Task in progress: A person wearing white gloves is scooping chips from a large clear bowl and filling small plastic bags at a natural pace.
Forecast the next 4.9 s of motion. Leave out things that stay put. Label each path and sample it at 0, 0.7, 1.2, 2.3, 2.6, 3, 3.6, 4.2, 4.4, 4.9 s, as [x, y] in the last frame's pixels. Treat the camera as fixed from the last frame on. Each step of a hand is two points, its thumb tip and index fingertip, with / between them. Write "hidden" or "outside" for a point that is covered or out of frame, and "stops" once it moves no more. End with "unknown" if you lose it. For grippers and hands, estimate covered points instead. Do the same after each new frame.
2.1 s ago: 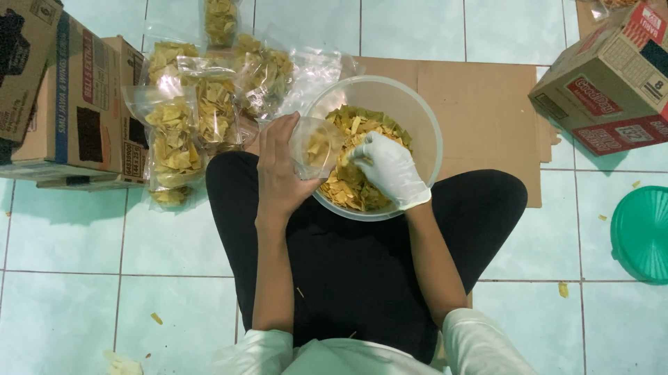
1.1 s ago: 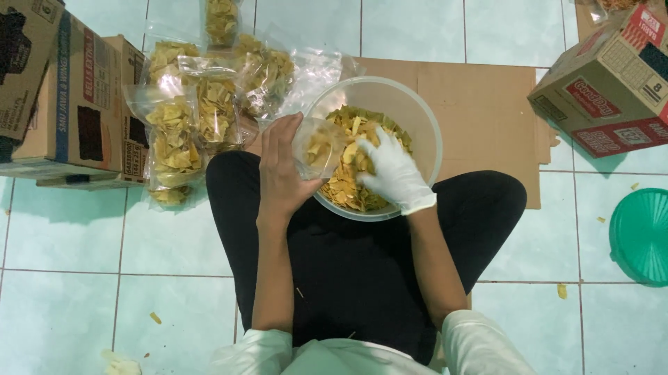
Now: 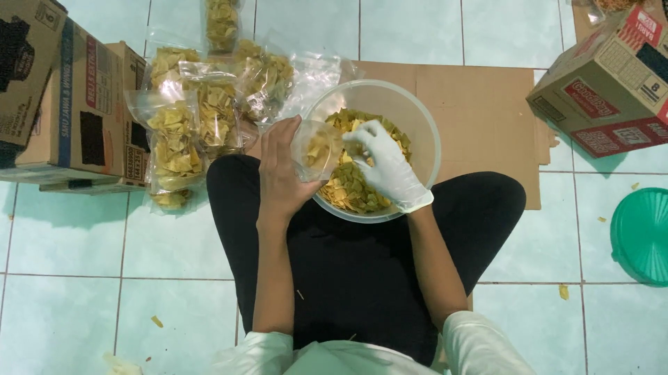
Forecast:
right hand: [355, 159]/[342, 141] [360, 136]/[358, 114] [338, 148]/[347, 134] [353, 190]/[353, 188] [351, 185]/[342, 159] [347, 205]/[346, 188] [344, 153]/[342, 147] [358, 143]/[341, 129] [344, 186]/[341, 149] [344, 205]/[345, 197]

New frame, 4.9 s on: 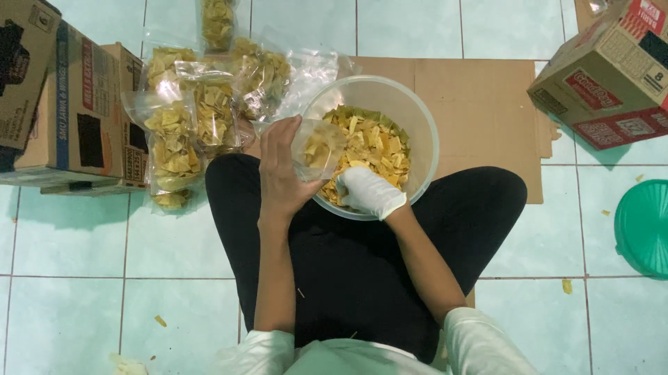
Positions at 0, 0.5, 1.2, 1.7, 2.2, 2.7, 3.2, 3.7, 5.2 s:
right hand: [343, 203]/[344, 195] [356, 160]/[345, 155] [357, 128]/[368, 116] [350, 150]/[346, 127] [355, 166]/[348, 154] [350, 140]/[350, 108] [362, 142]/[359, 133] [359, 122]/[365, 101] [355, 161]/[344, 151]

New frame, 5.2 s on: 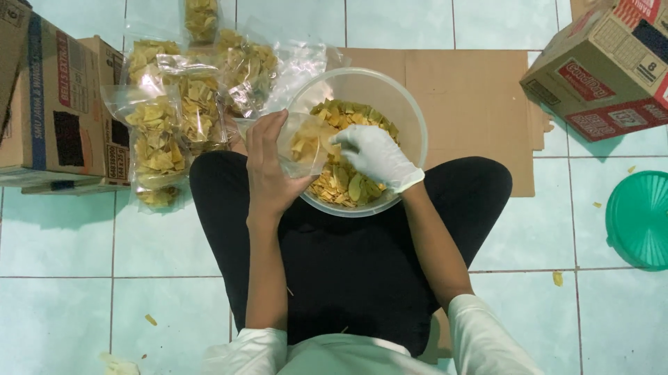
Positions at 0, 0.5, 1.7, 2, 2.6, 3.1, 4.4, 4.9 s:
right hand: [346, 154]/[335, 143] [337, 123]/[347, 109] [338, 170]/[340, 154] [346, 128]/[344, 122] [320, 163]/[318, 146] [334, 187]/[332, 169] [354, 116]/[366, 94] [348, 113]/[347, 89]

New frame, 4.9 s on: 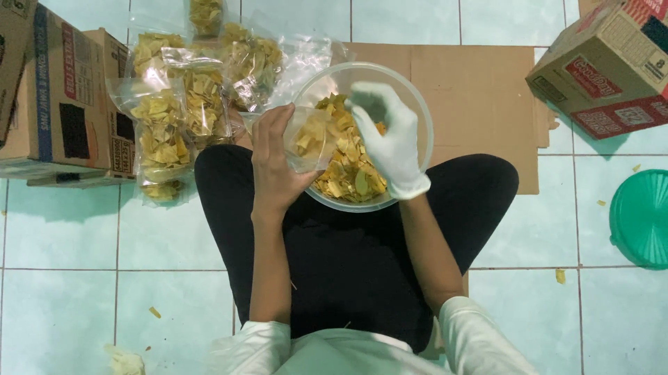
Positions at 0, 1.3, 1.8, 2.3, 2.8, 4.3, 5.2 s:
right hand: [354, 108]/[354, 83] [355, 101]/[353, 72] [339, 114]/[332, 107] [326, 188]/[321, 169] [328, 187]/[327, 171] [352, 156]/[349, 134] [348, 135]/[351, 115]

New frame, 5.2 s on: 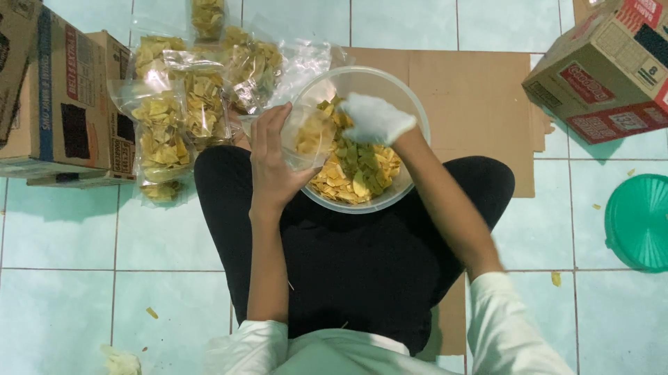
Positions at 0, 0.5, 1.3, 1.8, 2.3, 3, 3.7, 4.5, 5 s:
small clear plastic bag: [308, 135] [299, 130] [299, 78] [305, 115] [306, 117] [308, 120] stops
left hand: [328, 155]/[292, 105] [326, 151]/[281, 98] [336, 105]/[281, 31] [332, 140]/[289, 84] [327, 138]/[292, 88] [329, 141]/[294, 89] [330, 146]/[297, 93] stops
right hand: [344, 136]/[347, 117] [319, 100]/[329, 112] [344, 122]/[347, 118] [348, 118]/[343, 109] [355, 89]/[344, 87] [353, 90]/[343, 89] [348, 91]/[353, 88] [333, 118]/[342, 116] [354, 147]/[349, 140]

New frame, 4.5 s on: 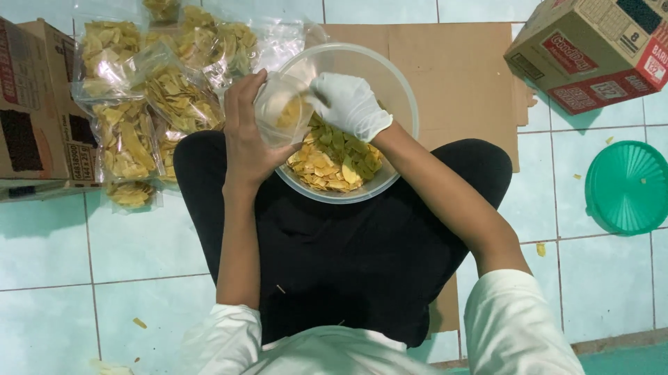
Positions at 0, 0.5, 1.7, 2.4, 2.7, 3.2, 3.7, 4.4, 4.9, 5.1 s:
right hand: [310, 100]/[319, 96] [334, 128]/[329, 121] [344, 145]/[337, 130] [346, 151]/[340, 137] [348, 157]/[342, 142] [330, 110]/[331, 110] [334, 103]/[331, 102] [308, 91]/[302, 79] [316, 145]/[313, 129] [314, 149]/[306, 125]

